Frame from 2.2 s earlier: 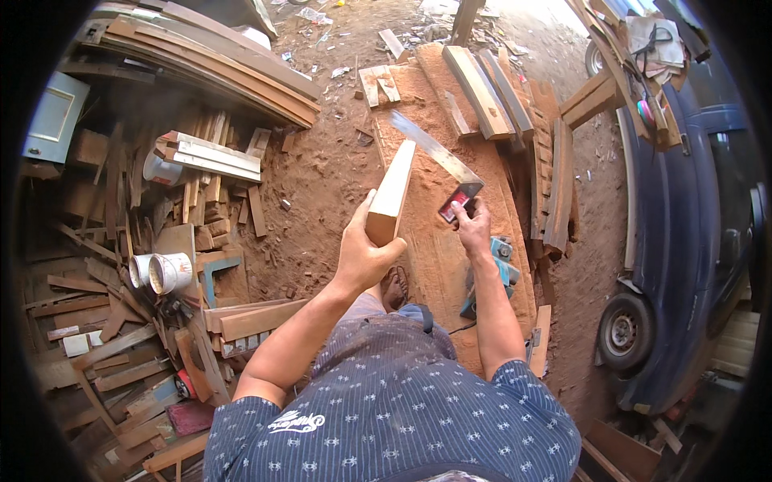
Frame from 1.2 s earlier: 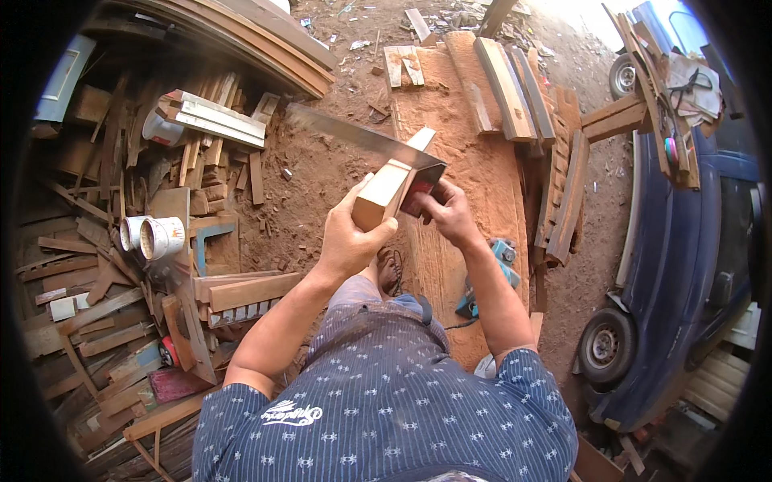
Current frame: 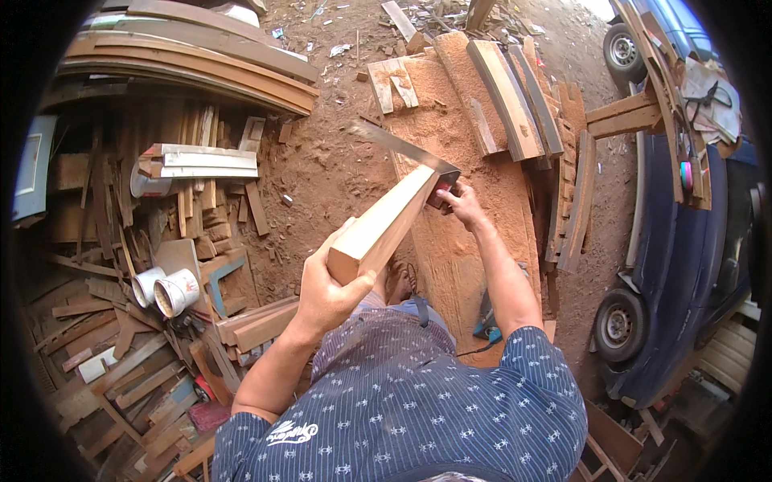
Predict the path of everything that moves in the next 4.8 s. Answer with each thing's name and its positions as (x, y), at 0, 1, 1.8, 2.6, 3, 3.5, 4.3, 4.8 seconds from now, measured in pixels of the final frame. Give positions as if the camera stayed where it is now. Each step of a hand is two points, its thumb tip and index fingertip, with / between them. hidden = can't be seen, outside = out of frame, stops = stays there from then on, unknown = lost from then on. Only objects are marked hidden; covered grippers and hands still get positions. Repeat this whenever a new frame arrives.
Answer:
light wooden plank: (388, 219) (393, 205) (358, 166) (408, 183) (385, 184) stops
metal try square with red-labelled handle: (417, 153) (426, 156) (486, 181) (486, 181) (491, 186) (503, 193) (438, 225) (438, 223)
left hand: (369, 273)/(354, 223) (376, 273)/(363, 214) (324, 158)/(290, 115) (395, 241)/(410, 247) (348, 237)/(349, 227) (350, 246)/(347, 218) (346, 247)/(345, 215) (342, 246)/(343, 214)
right hand: (439, 191)/(439, 186) (449, 188)/(450, 187) (417, 213)/(427, 191) (446, 183)/(432, 190) (512, 211)/(527, 211) (524, 223)/(525, 229) (476, 246)/(477, 248) (473, 244)/(474, 244)

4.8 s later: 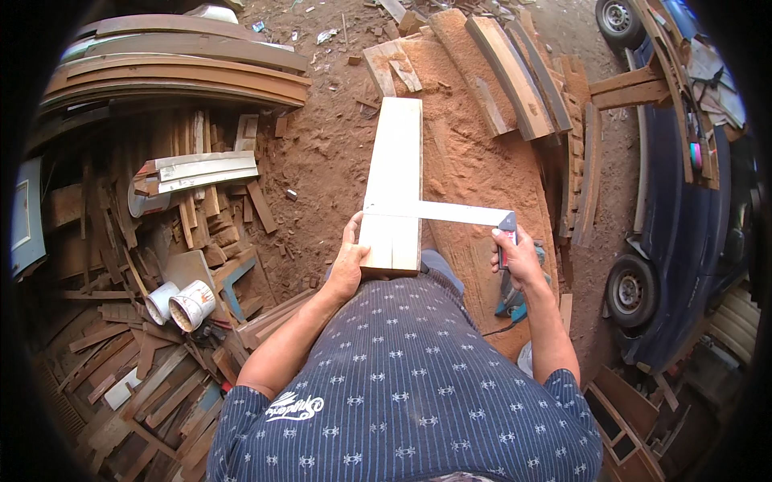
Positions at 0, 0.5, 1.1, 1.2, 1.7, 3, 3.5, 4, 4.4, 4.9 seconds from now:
light wooden plank: (394, 181) (395, 182) (400, 181) (405, 184) (412, 192) (438, 197) (442, 201) (442, 204) (442, 204) (433, 214)
metal try square with red-labelled handle: (458, 213) (460, 213) (478, 181) (501, 181) (517, 195) (517, 193) (529, 222) (501, 249) (500, 249) (519, 244)
left hand: (364, 247)/(359, 213) (366, 248)/(363, 214) (367, 246)/(360, 218) (372, 247)/(369, 220) (398, 249)/(398, 240) (457, 274)/(432, 250) (461, 272)/(437, 251) (459, 271)/(437, 250) (458, 271)/(436, 250) (440, 268)/(418, 243)
right hand: (495, 231)/(494, 231) (495, 231)/(497, 231) (522, 214)/(515, 216) (533, 213)/(525, 214) (533, 280)/(543, 279) (536, 214)/(548, 207) (555, 236)/(556, 236) (530, 250)/(528, 242) (527, 247)/(528, 241) (545, 249)/(544, 249)

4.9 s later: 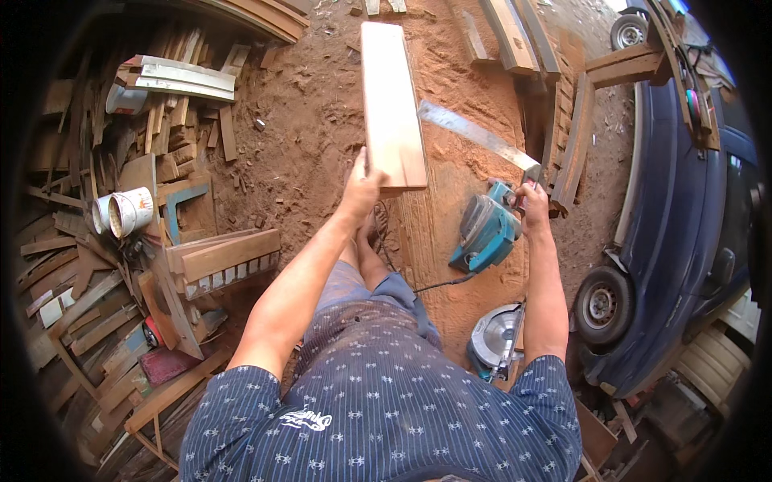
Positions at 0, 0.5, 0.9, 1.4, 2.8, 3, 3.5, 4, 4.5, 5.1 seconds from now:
light wooden plank: (391, 106) (400, 88) (407, 96) (406, 98) (409, 99) (412, 109) (447, 46) (467, 48) (432, 108) (402, 85)
metal try square with red-labelled handle: (489, 140) (510, 132) (493, 162) (490, 172) (497, 171) (507, 145) (499, 124) stops
teal electric planer: (487, 229) (487, 229) (487, 229) (487, 229) (487, 229) (487, 229) (486, 229) (487, 230) (489, 228) (459, 235)
left hand: (387, 170)/(368, 142) (356, 162)/(384, 157) (377, 167)/(401, 161) (379, 165)/(399, 158) (389, 172)/(407, 156) (398, 198)/(382, 153) (400, 55)/(422, 59) (387, 23)/(443, 43) (408, 157)/(414, 159) (393, 137)/(382, 132)
right hand: (521, 186)/(520, 186) (529, 199)/(528, 204) (538, 212)/(539, 211) (541, 223)/(542, 220) (547, 220)/(545, 221) (540, 195)/(537, 199) (504, 192)/(516, 190) (504, 215)/(516, 214) (489, 231)/(495, 230) (485, 253)/(466, 257)

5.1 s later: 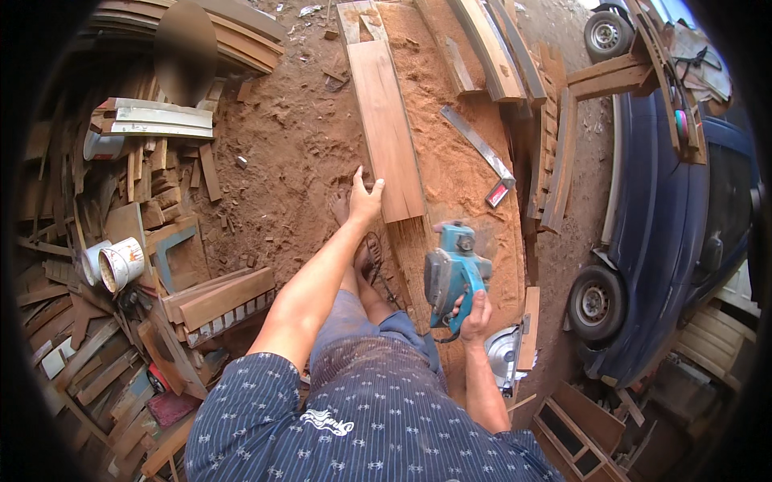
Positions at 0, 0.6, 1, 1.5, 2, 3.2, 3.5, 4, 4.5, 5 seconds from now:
teal electric planer: (456, 275) (412, 209) (386, 127) (369, 37) (392, 152) (368, 52) (402, 154) (424, 209) (385, 70) (391, 73)
left hand: (379, 178)/(367, 172) (351, 227)/(345, 223) (391, 219)/(379, 210) (394, 225)/(385, 217) (336, 175)/(333, 172) (296, 216)/(294, 217) (326, 207)/(321, 204) (424, 186)/(417, 162) (383, 58)/(381, 41) (328, 164)/(318, 157)
right hand: (483, 290)/(465, 295) (426, 218)/(422, 226) (406, 118)/(401, 138) (379, 12)/(377, 37) (406, 152)/(401, 161) (370, 36)/(372, 55) (410, 157)/(405, 164) (431, 225)/(427, 233) (395, 61)/(392, 80) (398, 64)/(395, 79)

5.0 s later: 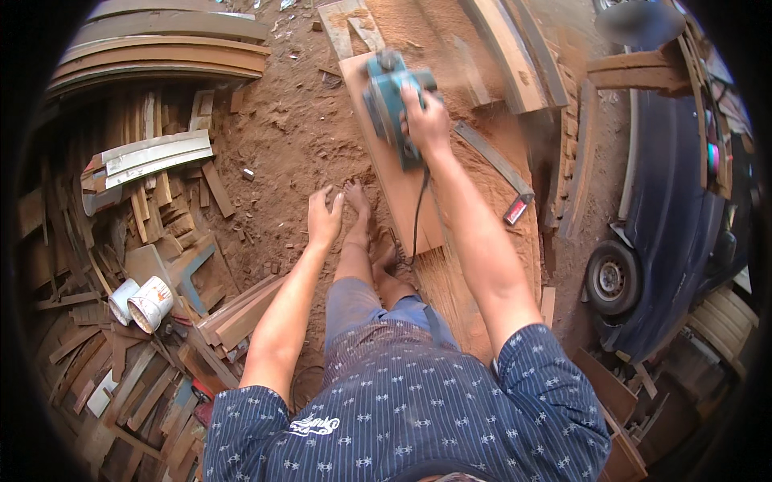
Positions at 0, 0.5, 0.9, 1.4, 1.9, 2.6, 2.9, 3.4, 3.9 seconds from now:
teal electric planer: (397, 104) (450, 272) (413, 159) (372, 54) (417, 160) (449, 289) (445, 289) (394, 146) (372, 74)
left hand: (340, 195)/(328, 186) (374, 241)/(365, 231) (408, 243)/(393, 228) (404, 250)/(395, 235) (369, 222)/(390, 223) (358, 215)/(380, 218) (317, 232)/(331, 234) (296, 276)/(309, 279) (290, 252)/(300, 255)
right hand: (403, 91)/(401, 103) (461, 292)/(455, 290) (426, 154)/(420, 165) (378, 22)/(380, 47) (430, 153)/(424, 162) (462, 302)/(455, 304) (452, 309)/(448, 306) (405, 135)/(401, 148) (377, 49)/(375, 67)

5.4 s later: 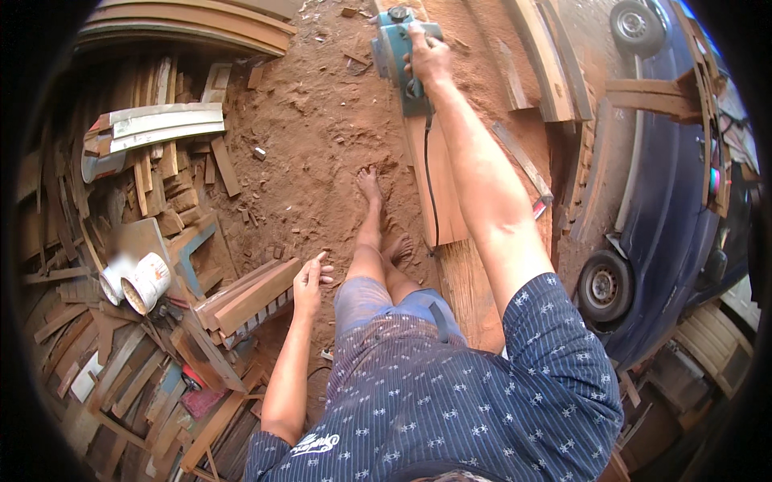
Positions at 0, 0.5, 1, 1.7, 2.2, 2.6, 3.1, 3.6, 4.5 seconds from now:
light wooden plank: (427, 147) (427, 147) (427, 147) (427, 147) (427, 147) (427, 147) (427, 147) (427, 147) (444, 121)
teal electric planer: (407, 55) (437, 191) (457, 292) (461, 241) (451, 127) (435, 47) (459, 167) (467, 240) (508, 269)
left hand: (313, 260)/(323, 254) (343, 232)/(351, 223) (410, 190)/(404, 193) (393, 196)/(415, 203) (425, 222)/(408, 201) (424, 226)/(408, 206) (412, 206)/(413, 200) (391, 194)/(403, 192) (440, 177)/(446, 175)
right hand: (410, 29)/(408, 49) (445, 198)/(438, 200) (468, 308)/(462, 301) (477, 253)/(466, 257) (476, 117)/(461, 130) (448, 21)/(441, 42) (473, 161)/(463, 171) (479, 247)/(469, 248) (524, 269)/(511, 270)

